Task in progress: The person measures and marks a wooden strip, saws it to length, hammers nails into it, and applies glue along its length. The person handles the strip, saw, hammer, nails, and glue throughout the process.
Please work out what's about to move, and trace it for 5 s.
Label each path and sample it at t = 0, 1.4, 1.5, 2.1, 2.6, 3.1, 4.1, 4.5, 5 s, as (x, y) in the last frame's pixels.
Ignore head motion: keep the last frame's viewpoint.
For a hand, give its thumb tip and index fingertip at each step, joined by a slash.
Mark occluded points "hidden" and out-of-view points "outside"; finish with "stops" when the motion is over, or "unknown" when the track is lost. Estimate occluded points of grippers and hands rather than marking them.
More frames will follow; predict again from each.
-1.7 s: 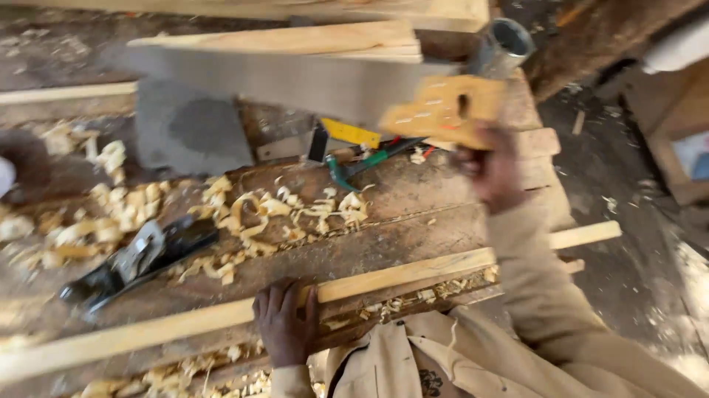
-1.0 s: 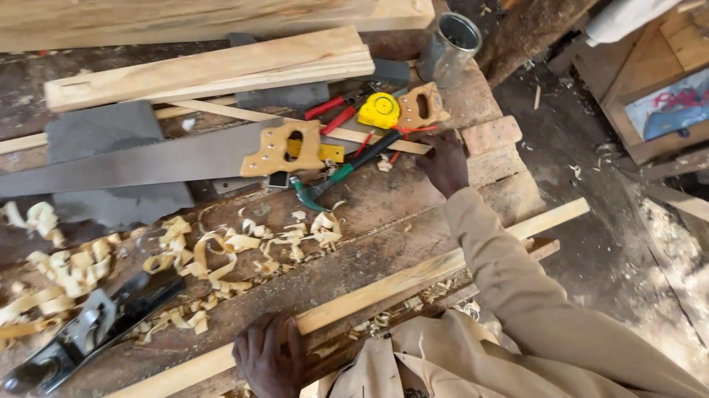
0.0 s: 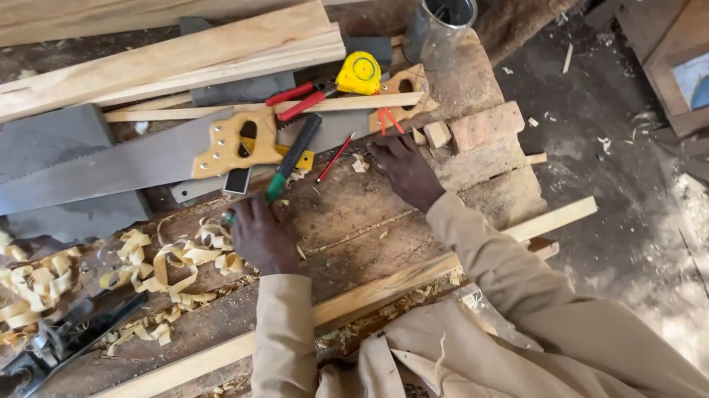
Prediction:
bunch of small nails: hidden (346, 202) (351, 212) (352, 220) (348, 210) (337, 224) (319, 217) (313, 212) hidden
left hand: (276, 205)/(263, 196) (317, 187)/(328, 178) (315, 185)/(328, 177) (329, 196)/(340, 186) (315, 188)/(342, 177) (312, 192)/(324, 189) (304, 194)/(305, 177) (299, 195)/(312, 195) (298, 192)/(314, 193)
right hand: (377, 162)/(369, 150) (368, 187)/(361, 178) (358, 187)/(353, 179) (367, 141)/(368, 145) (362, 175)/(356, 177) (359, 156)/(367, 163) (331, 156)/(329, 151) (331, 161)/(336, 158) (343, 192)/(347, 191)

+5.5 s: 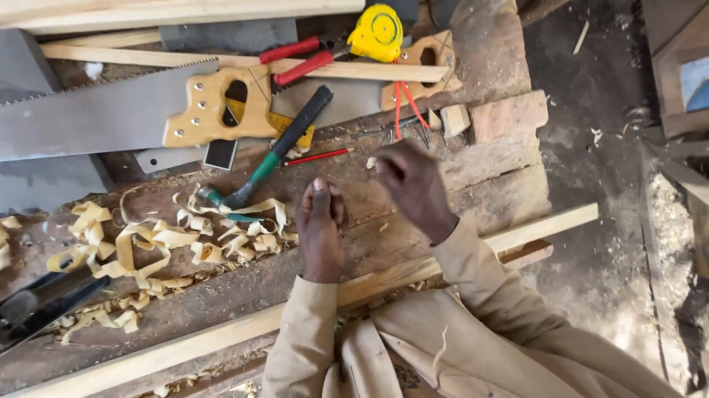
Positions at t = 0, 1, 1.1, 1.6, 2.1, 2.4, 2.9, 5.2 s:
left hand: (316, 182)/(336, 194) (358, 163)/(355, 139) (361, 154)/(359, 132) (364, 155)/(361, 137) (362, 151)/(364, 143) (313, 202)/(311, 187) (278, 296)/(285, 307) (464, 243)/(465, 239)
right hand: (378, 162)/(374, 158) (380, 133)/(375, 133) (384, 130)/(376, 130) (381, 130)/(380, 131) (390, 130)/(383, 121) (336, 212)/(343, 218) (287, 202)/(233, 198) unknown

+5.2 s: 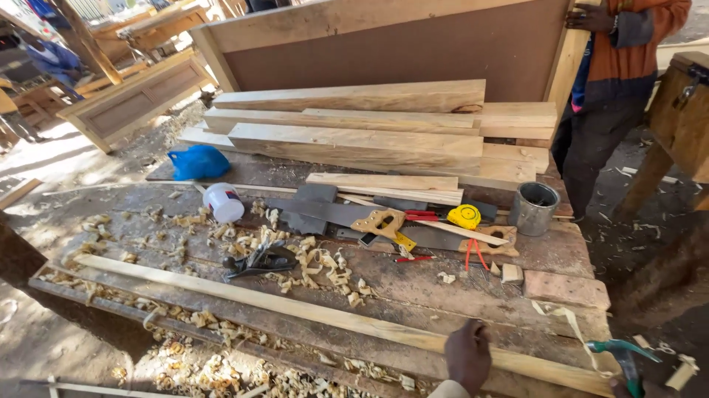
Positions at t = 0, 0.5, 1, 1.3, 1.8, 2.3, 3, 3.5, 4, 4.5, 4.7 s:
green claw hammer: hidden outside outside outside outside outside outside (637, 397) outside outside (579, 385)
long wooden strip: (321, 315) (430, 345) (469, 352) (476, 353) (481, 353) (438, 336) (438, 336) (438, 336) (419, 343) stops
left hand: (482, 334)/(484, 333) (559, 355)/(565, 355) (618, 381)/(623, 384) (607, 383)/(620, 386) (608, 384)/(621, 386) outside outside outside (535, 363)/(538, 362) (533, 362)/(537, 363) (526, 362)/(534, 364)

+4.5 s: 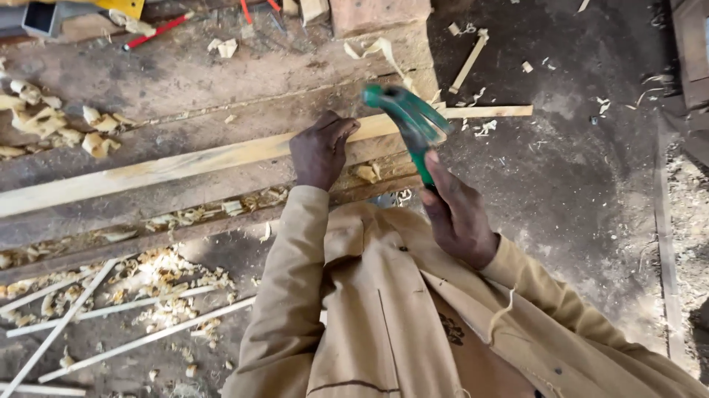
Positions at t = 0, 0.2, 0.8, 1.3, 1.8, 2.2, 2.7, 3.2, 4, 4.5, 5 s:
green claw hammer: (420, 157) (394, 138) (358, 158) (307, 161) (268, 168) (277, 174) (314, 144) (318, 138) (248, 169) (216, 175) (229, 177)
long wooden strip: (222, 158) (225, 156) (199, 166) (199, 166) (187, 168) (183, 170) (187, 166) (201, 165) (201, 165) (189, 167) (180, 170)
left hand: (349, 131)/(353, 130) (344, 132)/(352, 130) (346, 168)/(373, 186) (309, 191)/(316, 187) (231, 152)/(238, 152) (232, 154)/(238, 156) (308, 147)/(312, 132) (320, 182)/(323, 172) (259, 195)/(265, 195) (178, 164)/(187, 166) (179, 164)/(186, 164)
right hand: (421, 194)/(413, 155) (415, 197)/(407, 157) (353, 187)/(360, 182) (310, 187)/(330, 197) (291, 202)/(277, 156) (297, 216)/(277, 179) (307, 180)/(317, 173) (318, 175)/(320, 177) (269, 198)/(275, 199) (251, 209)/(224, 171) (262, 216)/(237, 180)

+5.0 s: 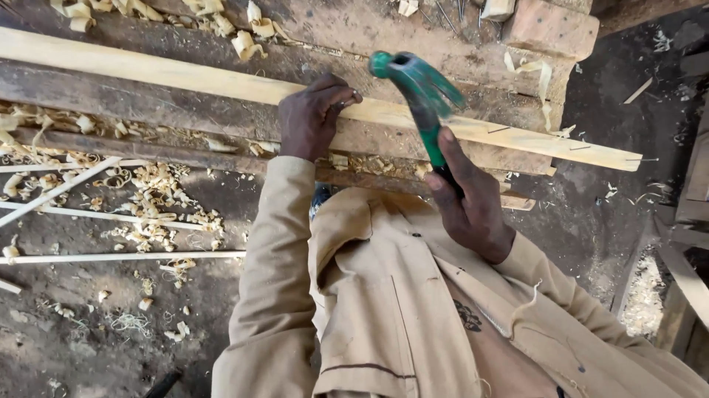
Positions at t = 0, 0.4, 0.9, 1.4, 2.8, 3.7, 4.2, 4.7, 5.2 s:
green claw hammer: (430, 133) (436, 132) (485, 101) (450, 115) (338, 98) (351, 142) (273, 139) (137, 135) (145, 126)
long wooden strip: (321, 102) (324, 101) (329, 96) (344, 94) (301, 75) (126, 98) stops
left hand: (352, 97)/(355, 100) (345, 103)/(352, 105) (424, 126)/(450, 96) (407, 152)/(415, 141) (301, 72)/(305, 80) (329, 182)/(362, 169) (278, 247)/(326, 223) (144, 189)/(155, 202) (103, 152)/(126, 149)
right hand: (439, 182)/(442, 140) (434, 181)/(435, 133) (452, 140)/(465, 148) (420, 147)/(425, 158) (343, 152)/(343, 106) (346, 184)/(354, 203) unknown

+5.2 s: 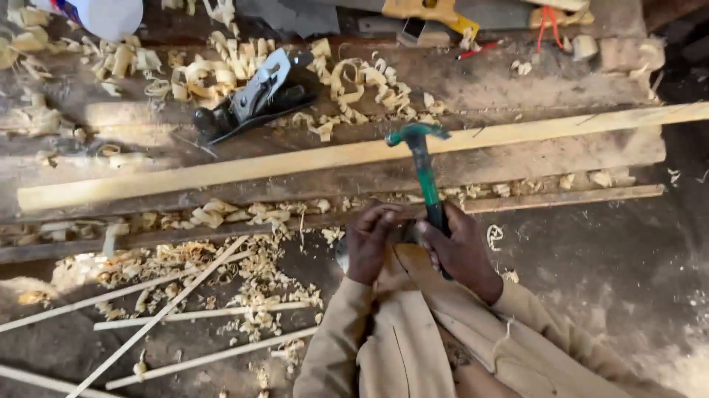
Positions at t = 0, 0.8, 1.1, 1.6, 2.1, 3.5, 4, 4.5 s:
green claw hammer: (427, 181) (400, 159) (426, 160) (398, 165) (413, 172) (261, 179) (245, 186) (293, 176)
long wooden strip: (366, 151) (357, 148) (343, 155) (359, 156) (366, 154) (305, 162) (293, 169) (342, 166)
left hand: (393, 210)/(401, 205) (357, 145)/(357, 148) (354, 149)/(357, 148) (354, 151)/(359, 150) (407, 203)/(409, 189) (225, 167)/(233, 171) (227, 169)/(234, 174) (253, 180)/(260, 177)
right hand: (423, 224)/(424, 224) (423, 196)/(407, 158) (437, 203)/(435, 164) (425, 197)/(414, 161) (416, 202)/(425, 203) (295, 214)/(272, 178) (290, 210)/(267, 177) (313, 208)/(304, 170)

